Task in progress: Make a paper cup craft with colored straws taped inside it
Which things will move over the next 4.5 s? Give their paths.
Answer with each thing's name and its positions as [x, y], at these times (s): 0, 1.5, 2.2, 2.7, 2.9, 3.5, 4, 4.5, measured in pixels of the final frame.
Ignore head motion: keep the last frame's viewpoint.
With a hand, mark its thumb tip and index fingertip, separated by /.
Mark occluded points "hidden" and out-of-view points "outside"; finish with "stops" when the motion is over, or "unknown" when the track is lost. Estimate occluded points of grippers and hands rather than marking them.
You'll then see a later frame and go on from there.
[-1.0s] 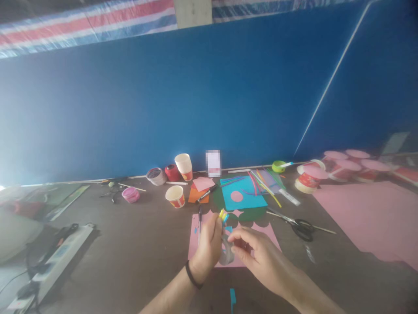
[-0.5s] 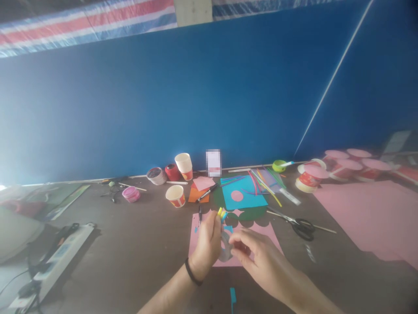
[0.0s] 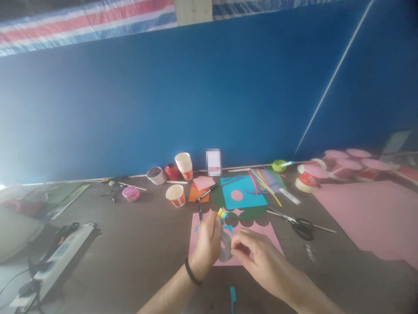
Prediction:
bundle of yellow and blue straws: [221, 215] [230, 223] [225, 218] [224, 216] [226, 216] [226, 214] [229, 218] [233, 215]
roll of clear tape: [225, 246] [229, 259] [226, 250] [226, 248] [228, 249] [227, 243] [239, 235] [237, 228]
left hand: [218, 219]/[221, 224] [228, 223]/[227, 235] [225, 216]/[225, 229] [225, 214]/[226, 226] [226, 214]/[227, 227] [223, 213]/[225, 225] [227, 216]/[226, 235] [232, 213]/[229, 227]
right hand: [239, 248]/[239, 257] [245, 252]/[243, 258] [242, 251]/[231, 232] [237, 243]/[234, 250] [239, 244]/[238, 253] [239, 255]/[244, 268] [245, 228]/[246, 240] [241, 222]/[241, 229]

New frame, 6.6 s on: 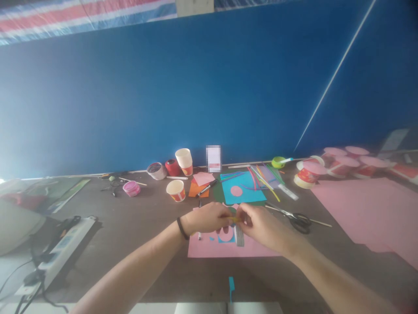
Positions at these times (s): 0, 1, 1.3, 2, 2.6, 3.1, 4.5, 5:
bundle of yellow and blue straws: [229, 219] [236, 225] [235, 224] [226, 223] [223, 220] [201, 219] [236, 219] [237, 223]
roll of clear tape: [239, 235] [242, 240] [241, 239] [246, 236] [244, 233] [241, 231] [238, 231] [237, 220]
left hand: [233, 221]/[233, 233] [242, 227]/[232, 237] [241, 227]/[232, 238] [226, 232]/[229, 236] [213, 224]/[219, 226] [231, 216]/[233, 218] [234, 215]/[230, 222] [233, 220]/[227, 229]
right hand: [239, 220]/[241, 224] [239, 218]/[244, 229] [239, 209]/[243, 225] [237, 217]/[249, 226] [236, 217]/[247, 225] [233, 212]/[249, 222] [238, 212]/[244, 227] [237, 215]/[245, 225]

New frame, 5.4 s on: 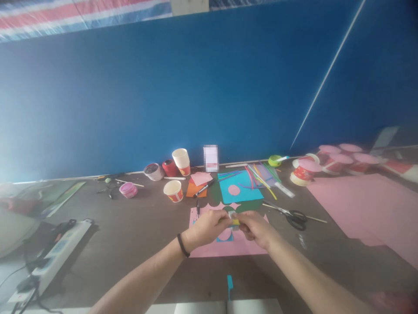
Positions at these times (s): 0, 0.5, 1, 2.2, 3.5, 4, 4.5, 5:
bundle of yellow and blue straws: [234, 222] [233, 219] [229, 216] [216, 235] [190, 221] [228, 217] stops
roll of clear tape: [234, 219] [234, 219] [236, 227] [237, 241] [232, 224] [233, 224] [233, 223] [236, 230]
left hand: [232, 220]/[223, 228] [230, 215]/[222, 225] [229, 212]/[221, 225] [236, 227]/[224, 237] [222, 218]/[223, 221] [225, 213]/[223, 228] [229, 214]/[227, 218] [231, 216]/[229, 222]
right hand: [231, 214]/[243, 223] [235, 208]/[244, 222] [234, 220]/[233, 217] [237, 231]/[236, 235] [234, 233]/[233, 235] [236, 228]/[244, 239] [233, 226]/[243, 236] [234, 218]/[235, 221]

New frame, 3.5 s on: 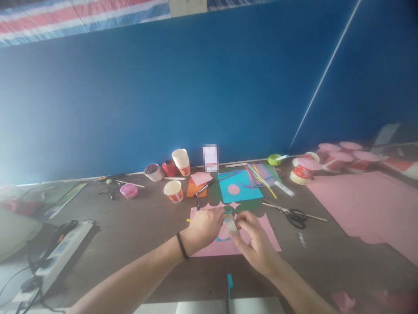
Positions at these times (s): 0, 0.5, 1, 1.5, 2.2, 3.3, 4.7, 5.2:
bundle of yellow and blue straws: [189, 221] [227, 216] [227, 218] [230, 218] [217, 232] [239, 211] [226, 220] [223, 221]
roll of clear tape: [231, 223] [232, 223] [232, 222] [235, 229] [241, 230] [246, 218] [243, 218] [240, 220]
left hand: [221, 217]/[222, 221] [224, 213]/[222, 227] [228, 213]/[226, 217] [229, 216]/[228, 221] [234, 215]/[233, 224] [240, 209]/[240, 213] [236, 209]/[233, 212] [233, 211]/[231, 212]
right hand: [233, 232]/[232, 234] [235, 227]/[243, 237] [232, 225]/[242, 235] [233, 217]/[234, 220] [234, 215]/[239, 220] [245, 214]/[245, 213] [242, 218]/[244, 218] [244, 215]/[243, 205]

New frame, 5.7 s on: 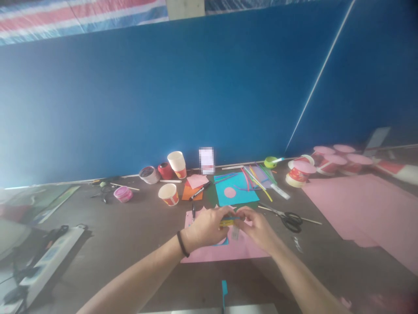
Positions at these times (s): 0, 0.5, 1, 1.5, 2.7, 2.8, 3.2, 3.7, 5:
bundle of yellow and blue straws: [226, 222] [228, 215] [228, 213] [231, 213] [228, 210] [228, 210] [228, 212] [218, 227] [228, 222]
roll of clear tape: [234, 231] [231, 224] [232, 221] [235, 222] [233, 222] [233, 222] [237, 224] [237, 223] [243, 190]
black-handled scissors: [286, 218] [286, 218] [286, 218] [286, 218] [286, 218] [286, 218] [286, 218] [286, 218] [250, 233]
left hand: [224, 226]/[235, 215] [220, 218]/[229, 211] [219, 219]/[228, 211] [221, 219]/[229, 213] [226, 213]/[233, 218] [226, 212]/[232, 219] [228, 207]/[227, 221] [231, 213]/[228, 219] [228, 199]/[229, 201]
right hand: [234, 219]/[236, 221] [237, 221]/[238, 220] [234, 223]/[238, 233] [236, 224]/[240, 235] [233, 231]/[234, 229] [233, 231]/[234, 230] [236, 229]/[239, 234] [237, 227]/[240, 231] [249, 240]/[250, 255]

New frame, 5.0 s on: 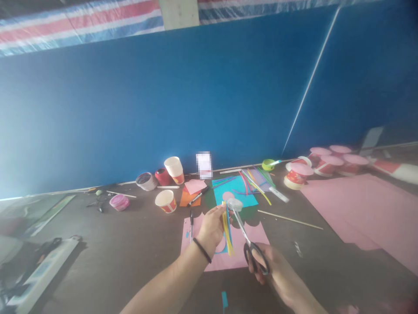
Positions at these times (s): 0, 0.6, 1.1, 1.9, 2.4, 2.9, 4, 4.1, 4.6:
bundle of yellow and blue straws: [227, 229] [233, 233] [233, 230] [227, 239] [222, 234] [219, 227] [217, 210] [216, 207] [209, 191]
black-handled scissors: [248, 242] [242, 238] [263, 225] [270, 217] stops
red and white paper cup: [166, 201] [166, 201] [166, 201] [166, 201] [166, 201] [166, 201] [166, 201] [164, 206] [195, 214]
left hand: [226, 205]/[227, 207] [229, 207]/[231, 210] [231, 205]/[231, 208] [228, 219]/[227, 219] [227, 220]/[225, 217] [226, 231]/[231, 227] [172, 213]/[142, 202] [172, 213]/[145, 201] [200, 226]/[194, 202]
right hand: [248, 248]/[249, 264] [244, 239]/[246, 254] [257, 218]/[261, 227] [228, 217]/[227, 222] [220, 202]/[225, 214] [216, 210]/[220, 219] [216, 201]/[214, 203] [215, 199]/[213, 200] [208, 190]/[207, 186]

